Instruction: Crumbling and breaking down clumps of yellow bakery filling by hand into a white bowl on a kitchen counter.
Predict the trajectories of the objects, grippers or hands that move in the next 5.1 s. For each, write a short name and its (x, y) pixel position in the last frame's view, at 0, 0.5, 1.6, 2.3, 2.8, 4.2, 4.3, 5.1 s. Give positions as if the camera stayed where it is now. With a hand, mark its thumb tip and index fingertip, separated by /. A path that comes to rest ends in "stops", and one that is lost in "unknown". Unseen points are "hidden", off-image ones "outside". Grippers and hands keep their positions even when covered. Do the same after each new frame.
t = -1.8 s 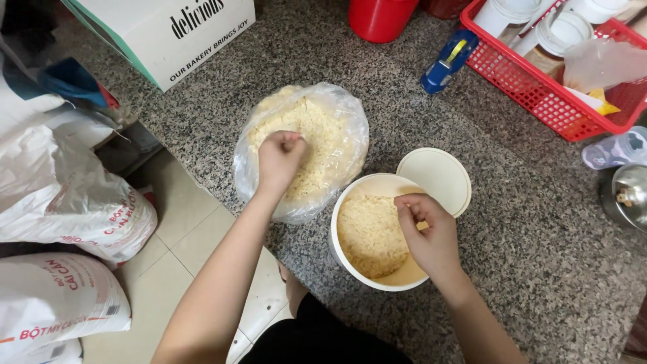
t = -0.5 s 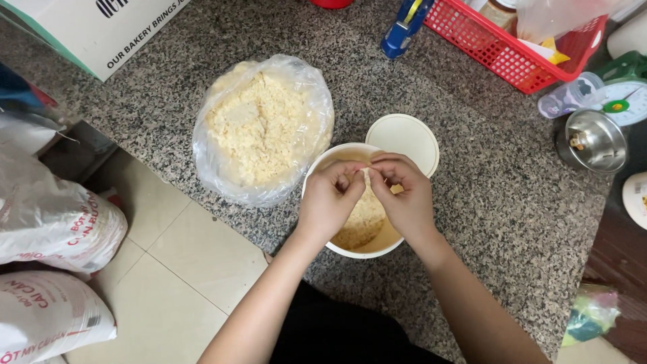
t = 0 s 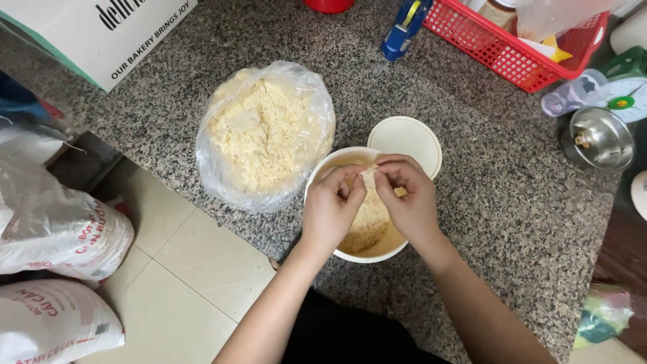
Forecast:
small pale yellow filling clump: (368, 173) (350, 171) (360, 178) (348, 178) (346, 179) (356, 180) stops
right hand: (378, 173)/(375, 169) (397, 167)/(391, 166) (376, 177)/(374, 173) (384, 170)/(380, 167) (393, 170)/(389, 168) (386, 175)/(385, 171) (388, 172)/(387, 170) (379, 174)/(375, 170)

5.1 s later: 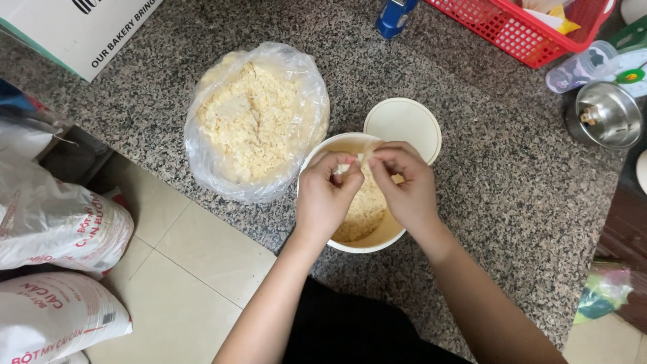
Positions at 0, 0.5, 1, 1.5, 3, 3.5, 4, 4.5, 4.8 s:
left hand: (357, 170)/(354, 165) (359, 170)/(358, 164) (360, 171)/(357, 163) (361, 175)/(358, 171) (355, 175)/(360, 157) (334, 165)/(345, 152) (325, 168)/(328, 154) (332, 162)/(342, 154) (340, 170)/(344, 151)
right hand: (372, 161)/(369, 157) (367, 162)/(364, 158) (366, 163)/(362, 169) (367, 165)/(363, 167) (368, 162)/(365, 155) (387, 154)/(382, 142) (391, 152)/(386, 145) (382, 162)/(377, 155) (372, 166)/(369, 158)

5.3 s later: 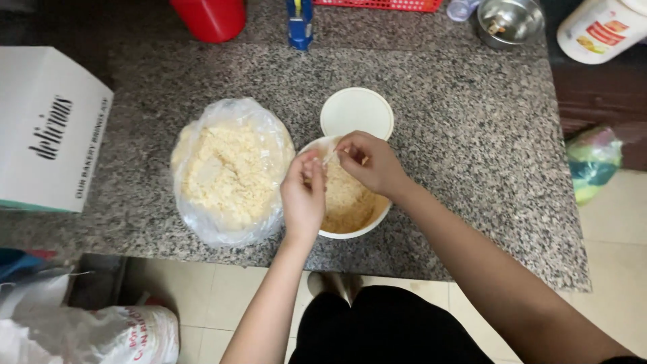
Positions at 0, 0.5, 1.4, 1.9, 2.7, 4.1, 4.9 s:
left hand: (316, 163)/(316, 154) (320, 170)/(325, 156) (325, 175)/(326, 168) (328, 175)/(328, 167) (325, 167)/(326, 167) stops
right hand: (340, 155)/(339, 151) (345, 150)/(350, 158) (347, 154)/(342, 148) (341, 164)/(336, 161) (336, 170)/(334, 160) (335, 165)/(332, 161) (338, 164)/(336, 157)

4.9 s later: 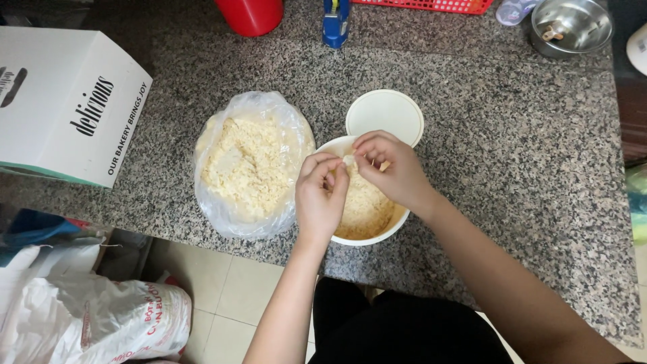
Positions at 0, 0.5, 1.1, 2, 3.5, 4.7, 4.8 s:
small pale yellow filling clump: (348, 161) (350, 161) (345, 161) (346, 161) (362, 156) hidden hidden
left hand: (343, 167)/(345, 164) (344, 168)/(343, 162) (340, 168)/(340, 164) (341, 167)/(342, 164) (357, 169)/(353, 156) (271, 186)/(257, 179) (266, 187)/(258, 183)
right hand: (359, 162)/(357, 154) (359, 159)/(356, 153) (368, 149)/(364, 145) (356, 166)/(350, 157) (371, 140)/(362, 142) (368, 143)/(363, 147) (368, 143)/(363, 148)

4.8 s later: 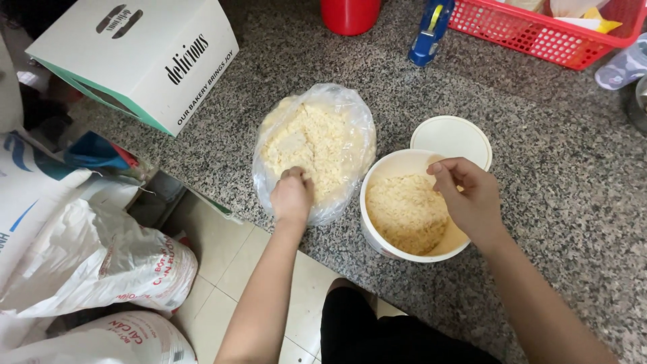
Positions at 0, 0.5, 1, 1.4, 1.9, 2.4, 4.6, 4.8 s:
larger pale yellow filling clump: hidden (289, 161) (340, 168) (394, 181) (389, 176) (382, 176) (378, 172) (377, 173)
left hand: (308, 182)/(302, 177) (282, 174)/(278, 152) (343, 164)/(338, 143) (398, 176)/(399, 155) (407, 176)/(402, 163) (400, 175)/(398, 162) (395, 172)/(393, 154) (393, 170)/(390, 154)
right hand: (436, 166)/(429, 169) (434, 167)/(427, 170) (430, 172)/(427, 173) (416, 181)/(408, 171) (418, 174)/(415, 170) (427, 169)/(422, 164) unknown

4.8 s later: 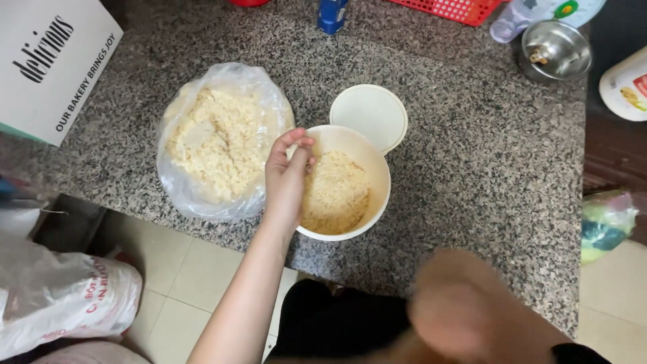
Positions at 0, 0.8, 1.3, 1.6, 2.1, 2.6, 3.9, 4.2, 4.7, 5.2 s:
larger pale yellow filling clump: (292, 153) (311, 152) (310, 151) (304, 152) (305, 153) (301, 153) (300, 153) (301, 154) (302, 154) (310, 155)
left hand: (307, 148)/(303, 131) (302, 147)/(302, 127) (324, 153)/(315, 134) (323, 150)/(309, 134) (324, 151)/(309, 133) (324, 150)/(306, 134) (323, 152)/(304, 134) (324, 152)/(305, 134) (325, 151)/(308, 135) (310, 141)/(308, 134)
right hand: (424, 254)/(341, 268) (324, 170)/(324, 152) (339, 145)/(334, 141) (353, 139)/(348, 132) (340, 147)/(337, 143) (348, 143)/(348, 132) (383, 130)/(378, 135) (369, 131)/(359, 134) (356, 141)/(351, 125) (349, 147)/(347, 129)

